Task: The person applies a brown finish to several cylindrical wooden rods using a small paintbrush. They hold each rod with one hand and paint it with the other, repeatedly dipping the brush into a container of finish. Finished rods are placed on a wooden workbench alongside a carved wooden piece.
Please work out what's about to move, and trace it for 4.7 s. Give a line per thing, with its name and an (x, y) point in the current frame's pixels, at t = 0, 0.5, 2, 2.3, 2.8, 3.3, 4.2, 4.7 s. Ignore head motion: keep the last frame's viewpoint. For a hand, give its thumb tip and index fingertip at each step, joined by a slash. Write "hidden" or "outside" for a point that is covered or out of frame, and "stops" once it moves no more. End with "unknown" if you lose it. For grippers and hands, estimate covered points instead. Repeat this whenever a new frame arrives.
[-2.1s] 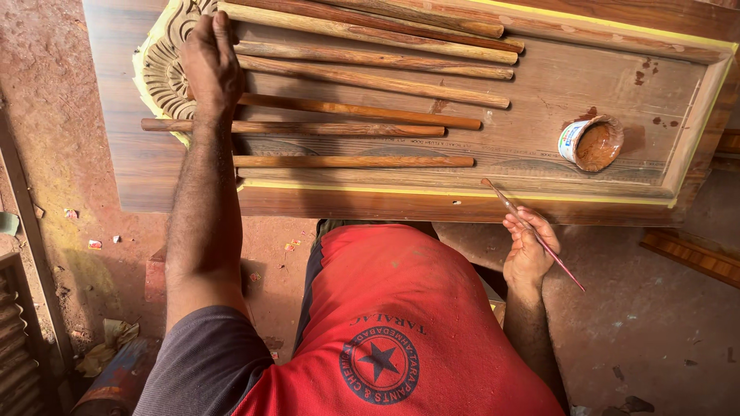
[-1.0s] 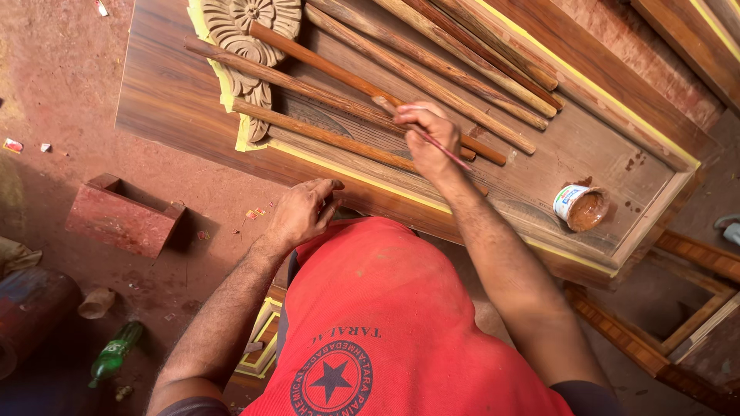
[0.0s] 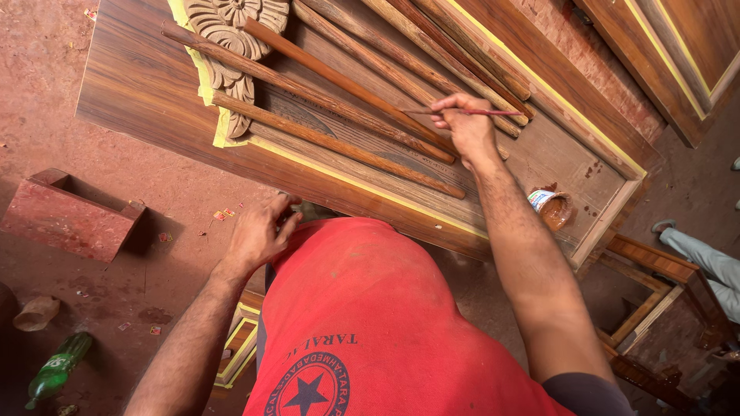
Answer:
thin paintbrush with pink handle: (453, 112) (422, 92) (537, 288) (554, 240) (569, 256) (571, 253) (535, 219) (548, 213)
cylindrical wooden rod: (460, 32) (460, 32) (471, 59) (471, 206) (462, 224) (475, 230) stops
left hand: (299, 216)/(296, 204) (276, 254)/(296, 256) (450, 48)/(423, 38) (423, 216)/(410, 201) (427, 233)/(411, 231) (438, 235)/(424, 244) (434, 238)/(418, 241) (433, 238)/(418, 241)
right hand: (438, 108)/(430, 103) (409, 94)/(401, 90) (527, 273)/(535, 272) (553, 228)/(556, 226) (571, 248)/(568, 244) (571, 247)/(571, 243) (526, 209)/(525, 208) (539, 202)/(537, 201)

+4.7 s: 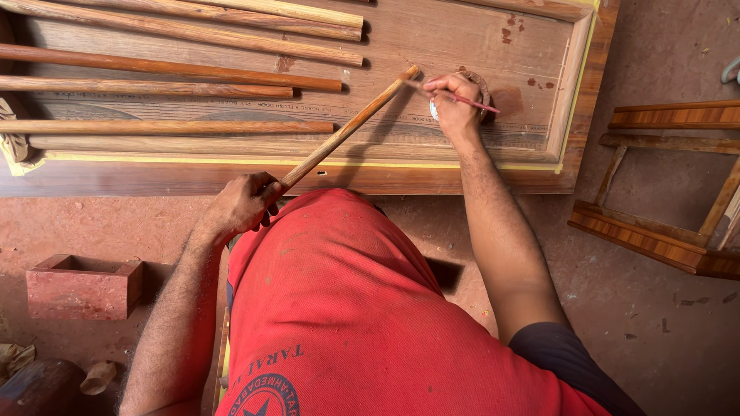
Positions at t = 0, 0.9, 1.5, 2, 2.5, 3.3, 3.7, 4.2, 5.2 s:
thin paintbrush with pink handle: (451, 97) (437, 118) (401, 156) (416, 134) (499, 116) (476, 131) (422, 135) (430, 129) (380, 164)
cylindrical wooden rod: (318, 156) (314, 160) (315, 158) (314, 157) (312, 158) (296, 165) stops
left hand: (280, 183)/(280, 194) (278, 182)/(279, 198) (280, 182)/(280, 195) (279, 182)/(280, 196) (286, 181)/(273, 183) (279, 186)/(266, 178) (280, 187)/(266, 180) (280, 188)/(266, 182) (286, 184)/(272, 181)
right hand: (436, 91)/(429, 90) (417, 113)/(411, 113) (388, 157)/(376, 154) (400, 136)/(390, 133) (487, 108)/(484, 106) (466, 122)/(463, 116) (406, 128)/(401, 127) (419, 118)/(415, 116) (370, 161)/(363, 156)

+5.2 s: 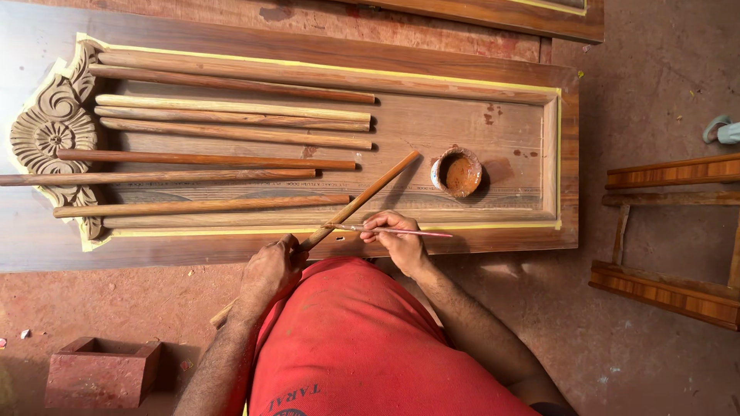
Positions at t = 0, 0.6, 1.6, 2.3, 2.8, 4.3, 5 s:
thin paintbrush with pink handle: (387, 230) (398, 230) (434, 161) (487, 189) (514, 203) (451, 166) (447, 155)
right hand: (379, 228)/(372, 224) (384, 225)/(379, 227) (430, 156)/(427, 155) (476, 182)/(475, 177) (503, 198)/(502, 192) (437, 164)/(432, 164) (436, 153)/(436, 150)

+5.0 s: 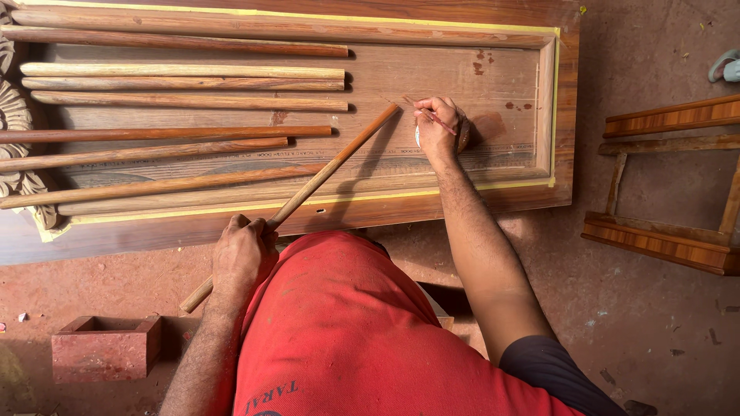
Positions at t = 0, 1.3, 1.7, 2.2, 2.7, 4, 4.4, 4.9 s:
thin paintbrush with pink handle: (430, 116) (438, 115) (481, 151) (534, 163) (381, 206) (468, 144) (519, 160) (384, 200)
cylindrical wooden rod: (291, 206) (291, 207) (292, 203) (316, 190) (317, 185) (308, 191) (311, 188) (315, 184)
right hand: (419, 113)/(418, 110) (426, 114)/(420, 114) (461, 141)/(458, 139) (518, 153)/(517, 147) (372, 196)/(365, 199) (451, 138)/(448, 135) (503, 154)/(503, 148) (373, 190)/(364, 194)

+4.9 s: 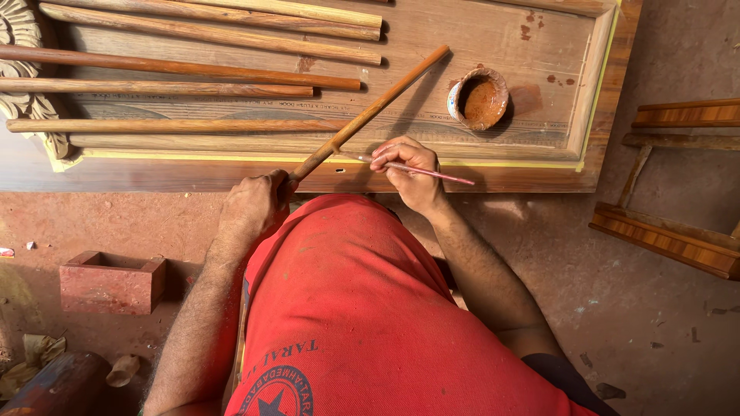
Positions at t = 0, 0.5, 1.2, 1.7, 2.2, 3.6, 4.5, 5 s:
thin paintbrush with pink handle: (407, 168) (401, 171) (439, 102) (454, 105) (458, 100) (405, 157) (445, 108) (449, 70)
left hand: (296, 180)/(285, 186) (298, 183)/(284, 183) (298, 185)/(288, 180) (300, 186)/(290, 185) (299, 184)/(293, 194) (296, 181)/(299, 198) (289, 177)/(299, 199) (300, 181)/(298, 204)
right hand: (396, 156)/(388, 159) (385, 161)/(376, 161) (419, 99)/(413, 99) (431, 98)/(429, 99) (440, 92)/(436, 92) (389, 157)/(381, 157) (428, 105)/(421, 103) (433, 80)/(424, 78)

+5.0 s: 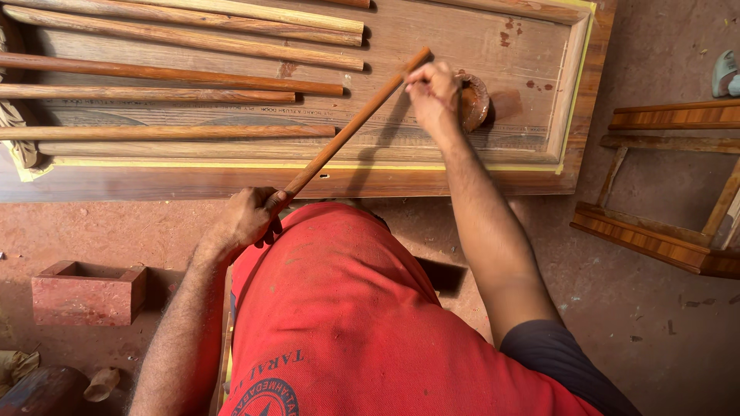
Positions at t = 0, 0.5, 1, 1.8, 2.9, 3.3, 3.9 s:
thin paintbrush with pink handle: (435, 77) (461, 60) (417, 126) (501, 144) (481, 157) (485, 165) (479, 159)
cylindrical wooden rod: (327, 154) (329, 156) (330, 155) (297, 128) (292, 101) (290, 112) (220, 125)
left hand: (286, 191)/(286, 214) (290, 200)/(281, 206) (292, 202)/(281, 199) (143, 170)/(221, 149) (156, 151)/(188, 166) (177, 153)/(182, 162) outside/(15, 166)
right hand: (419, 87)/(410, 85) (452, 63)/(443, 61) (399, 131)/(390, 133) (480, 128)/(480, 124) (465, 143)/(460, 136) (471, 156)/(466, 145) (462, 149)/(459, 139)

